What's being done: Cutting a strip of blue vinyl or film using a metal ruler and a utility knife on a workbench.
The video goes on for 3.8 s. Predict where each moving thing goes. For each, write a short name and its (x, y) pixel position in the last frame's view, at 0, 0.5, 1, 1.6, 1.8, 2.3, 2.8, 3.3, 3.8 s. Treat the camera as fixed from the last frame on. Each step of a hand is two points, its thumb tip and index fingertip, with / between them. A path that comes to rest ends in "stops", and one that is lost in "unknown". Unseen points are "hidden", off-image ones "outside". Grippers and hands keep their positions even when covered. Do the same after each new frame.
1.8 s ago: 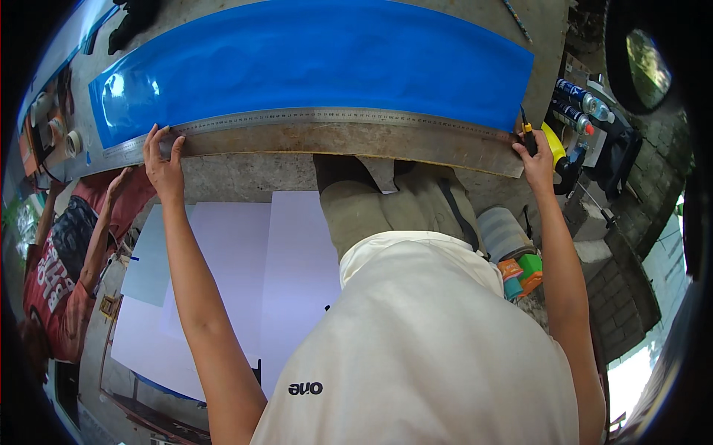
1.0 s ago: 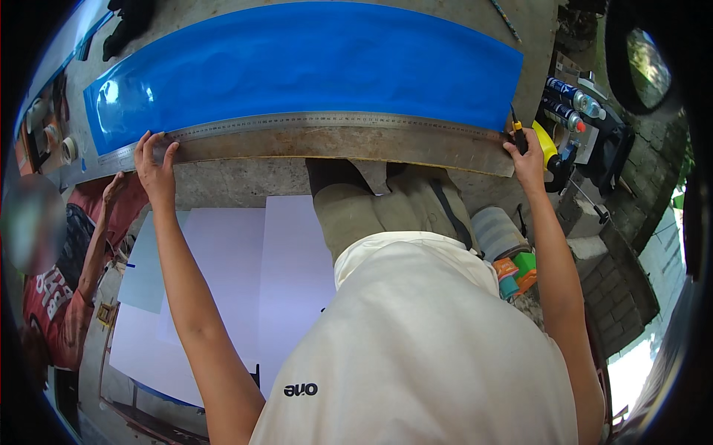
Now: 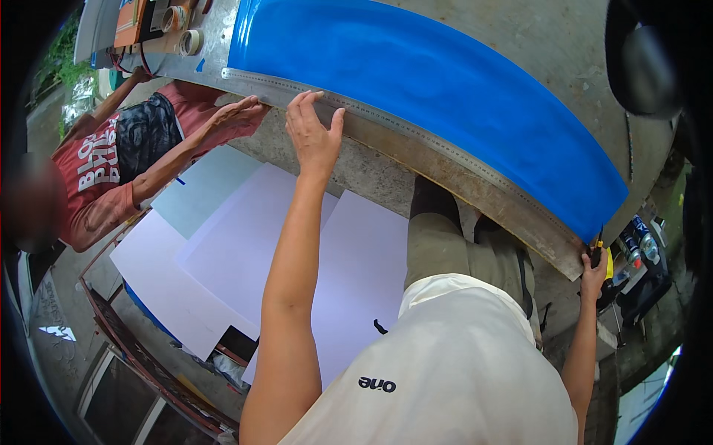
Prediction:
long steel ruler: (429, 141) (421, 137) (409, 130) (375, 113) (399, 131) stops
yellow and black utility knife: (596, 250) (597, 250) (605, 251) (337, 82) (305, 77) (307, 78) (307, 81) (314, 83) (331, 87)
left hand: (342, 112)/(319, 94) (371, 118)/(321, 93) (387, 119)/(324, 94) stops
right hand: (585, 253)/(595, 248) (586, 255)/(597, 248) (594, 254)/(606, 246) (367, 100)/(333, 69) (331, 92)/(304, 71) (331, 90)/(304, 71) (330, 92)/(306, 74) (337, 93)/(313, 76) (360, 99)/(327, 79)

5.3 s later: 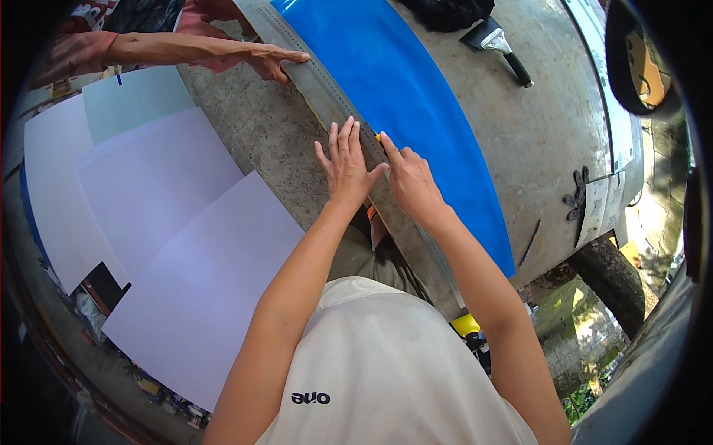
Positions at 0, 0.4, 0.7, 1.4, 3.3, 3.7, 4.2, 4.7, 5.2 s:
long steel ruler: (370, 145) (369, 144) (367, 143) (382, 165) (395, 193) (390, 190) (380, 164) (362, 125) (340, 140)
yellow and black utility knife: (381, 142) (414, 197) (415, 199) (438, 243) (464, 297) (465, 299) (443, 269) (428, 224) (418, 286)
right hand: (396, 172)/(385, 137) (428, 226)/(418, 191) (428, 228)/(420, 195) (449, 269)/(443, 241) (471, 316)/(467, 295) (474, 316)/(469, 297) (442, 281)/(449, 268) (421, 239)/(435, 231) (408, 291)/(422, 286)

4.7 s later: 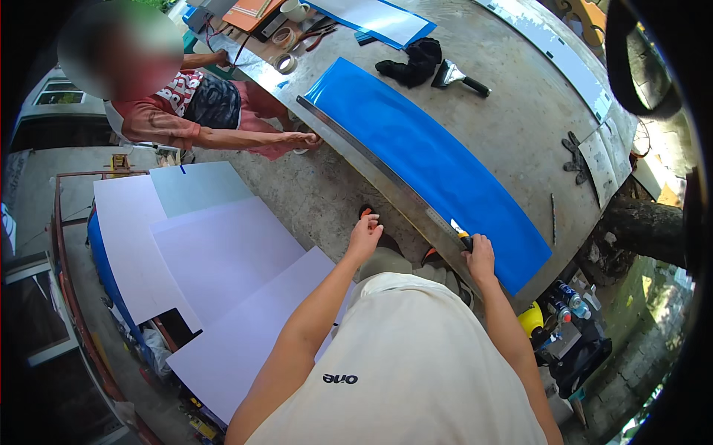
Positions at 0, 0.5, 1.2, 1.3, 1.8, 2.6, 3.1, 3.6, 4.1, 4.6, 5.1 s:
long steel ruler: (392, 175) (377, 185) (379, 148) (375, 150) (364, 172) (318, 148) (325, 143) (330, 136) (333, 133) stops
yellow and black utility knife: (466, 239) (466, 286) (396, 200) (385, 200) (327, 205) (299, 181) (303, 176) (309, 179) (305, 179) stops
left hand: (381, 226)/(376, 216) (358, 159)/(362, 162) (377, 115)/(383, 122) (374, 115)/(381, 122) (318, 123)/(331, 116) (313, 96)/(318, 90) (327, 96)/(334, 89) (343, 115)/(361, 93) (341, 116)/(360, 93) stops
right hand: (464, 254)/(473, 243) (459, 294)/(470, 285) (379, 195)/(391, 192) (369, 194)/(380, 194) (322, 192)/(327, 201) (297, 172)/(302, 176) (300, 167)/(305, 172) stops

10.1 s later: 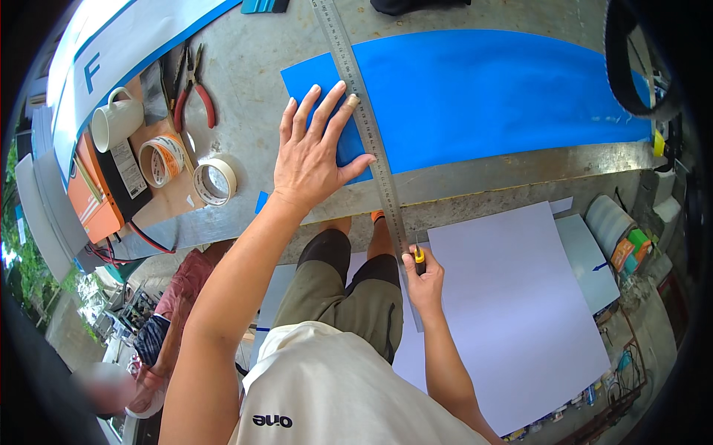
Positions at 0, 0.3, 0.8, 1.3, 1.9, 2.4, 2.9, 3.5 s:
yellow and black utility knife: (420, 260) (419, 261) (419, 261) (420, 261) (402, 156) (383, 117) (381, 112) (400, 188)
right hand: (403, 255)/(409, 251) (404, 254)/(409, 252) (404, 254)/(409, 252) (404, 255)/(410, 251) (401, 185)/(417, 142) (384, 148)/(393, 96) (387, 147)/(393, 96) (405, 219)/(412, 170)

